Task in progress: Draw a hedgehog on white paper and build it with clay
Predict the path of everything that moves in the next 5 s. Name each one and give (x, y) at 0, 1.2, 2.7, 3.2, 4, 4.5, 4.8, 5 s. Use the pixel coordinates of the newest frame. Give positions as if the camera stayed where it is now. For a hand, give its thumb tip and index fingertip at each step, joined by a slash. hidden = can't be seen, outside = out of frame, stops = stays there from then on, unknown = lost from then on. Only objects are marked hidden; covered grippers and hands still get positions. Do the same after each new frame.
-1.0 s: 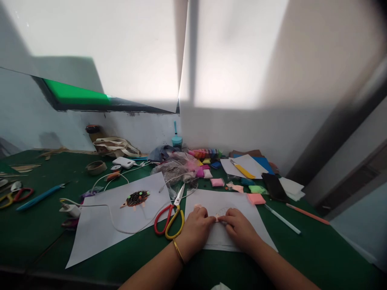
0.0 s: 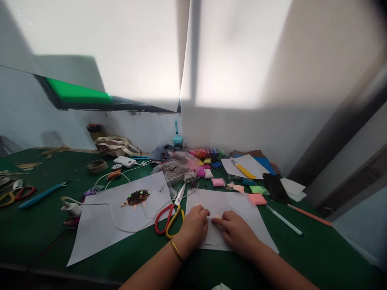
left hand: (204, 221)/(211, 217) (205, 217)/(208, 219) (220, 223)/(218, 221) (221, 225)/(222, 217) (221, 230)/(223, 221) (215, 226)/(219, 217) (214, 226)/(219, 215) (213, 229)/(218, 221)
right hand: (225, 230)/(211, 221) (225, 229)/(211, 222) (245, 210)/(239, 203) stops

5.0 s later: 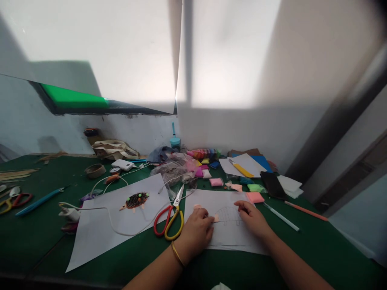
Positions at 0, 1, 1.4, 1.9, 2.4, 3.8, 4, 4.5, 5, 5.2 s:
small black clay lump: hidden hidden (206, 191) (216, 212) (217, 212) hidden hidden hidden hidden hidden
tiny black clay eye: hidden hidden hidden hidden hidden (225, 211) (224, 209) (219, 206) (220, 209) (222, 210)
left hand: (212, 229)/(216, 221) (205, 185)/(205, 187) (208, 193)/(209, 192) (217, 209)/(218, 216) (219, 208)/(218, 215) (204, 204)/(205, 199) (201, 204)/(203, 200) (204, 210)/(208, 209) stops
right hand: (241, 211)/(235, 205) (239, 211)/(234, 205) (238, 209)/(234, 205) (217, 213)/(216, 213) (220, 211)/(219, 216) (227, 203)/(228, 209) (224, 205)/(224, 207) (222, 207)/(219, 206) (222, 209)/(219, 208) (222, 208)/(220, 210)

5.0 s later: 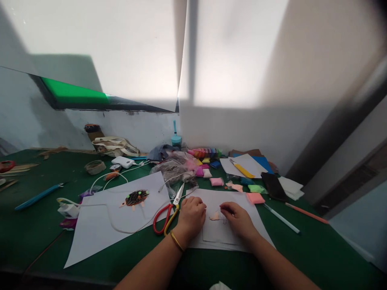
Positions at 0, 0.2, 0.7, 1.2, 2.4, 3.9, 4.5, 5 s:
tiny black clay eye: (221, 209) (223, 210) (241, 200) (233, 202) (216, 215) hidden hidden (216, 216)
left hand: (204, 210)/(207, 210) (204, 210)/(207, 211) (215, 227)/(211, 214) (216, 230)/(210, 215) (215, 230)/(210, 216) (215, 230)/(210, 216) (215, 231)/(210, 216) (199, 203)/(200, 200)
right hand: (222, 209)/(219, 208) (223, 208)/(221, 210) (242, 197)/(239, 199) (234, 200)/(232, 200) (219, 214)/(215, 216) (223, 220)/(213, 218) (223, 220)/(214, 217) (227, 212)/(219, 207)

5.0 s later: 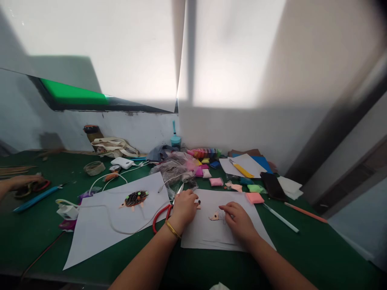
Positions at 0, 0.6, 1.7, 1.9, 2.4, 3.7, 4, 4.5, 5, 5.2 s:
small black clay lump: (199, 202) (204, 192) (218, 212) (216, 211) hidden (196, 195) stops
left hand: (199, 203)/(199, 200) (205, 195)/(206, 193) (221, 211)/(219, 215) (218, 210)/(217, 213) (199, 201)/(199, 197) (224, 214)/(223, 208) (221, 211)/(221, 214) (217, 207)/(219, 215) (221, 208)/(220, 214) (220, 210)/(220, 215)
right hand: (227, 212)/(218, 207) (226, 209)/(219, 206) (220, 210)/(220, 216) (225, 205)/(226, 210) (226, 204)/(224, 206) (223, 206)/(222, 215) (225, 205)/(220, 213) (221, 210)/(219, 213) (221, 211)/(219, 214) (222, 212)/(220, 216)

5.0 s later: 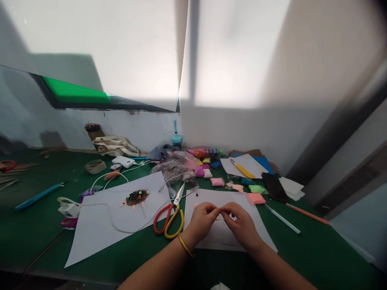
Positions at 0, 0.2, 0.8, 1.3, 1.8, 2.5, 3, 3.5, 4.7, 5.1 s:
tiny black clay ball: (220, 209) (220, 210) (204, 197) (208, 200) (213, 204) (215, 202) (211, 204) (208, 206) (211, 209) (209, 206)
left hand: (222, 208)/(221, 214) (221, 210)/(221, 215) (203, 193)/(205, 199) (208, 194)/(209, 204) (213, 202)/(214, 206) (215, 201)/(214, 205) (201, 197)/(197, 195) (209, 206)/(208, 204) (211, 207)/(210, 212) (209, 206)/(210, 209)
right hand: (223, 211)/(220, 214) (223, 212)/(221, 216) (210, 194)/(208, 196) (211, 200)/(209, 198) (216, 203)/(214, 206) (217, 203)/(216, 206) (225, 200)/(223, 205) (221, 207)/(220, 211) (240, 201)/(232, 203) (245, 198)/(239, 201)

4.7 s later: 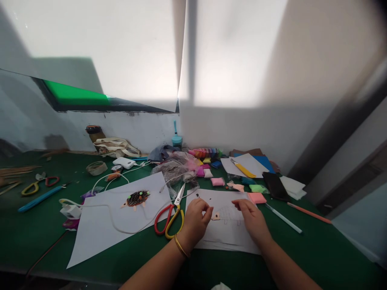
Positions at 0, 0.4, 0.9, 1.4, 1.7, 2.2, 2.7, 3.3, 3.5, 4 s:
right hand: (240, 201)/(233, 203) (245, 198)/(239, 201) (242, 202)/(236, 203) (242, 201)/(237, 203) (242, 201)/(237, 203) (240, 203)/(235, 204) (239, 204)/(234, 205) (237, 204)/(233, 205) (226, 212)/(223, 210) (214, 212)/(212, 214)

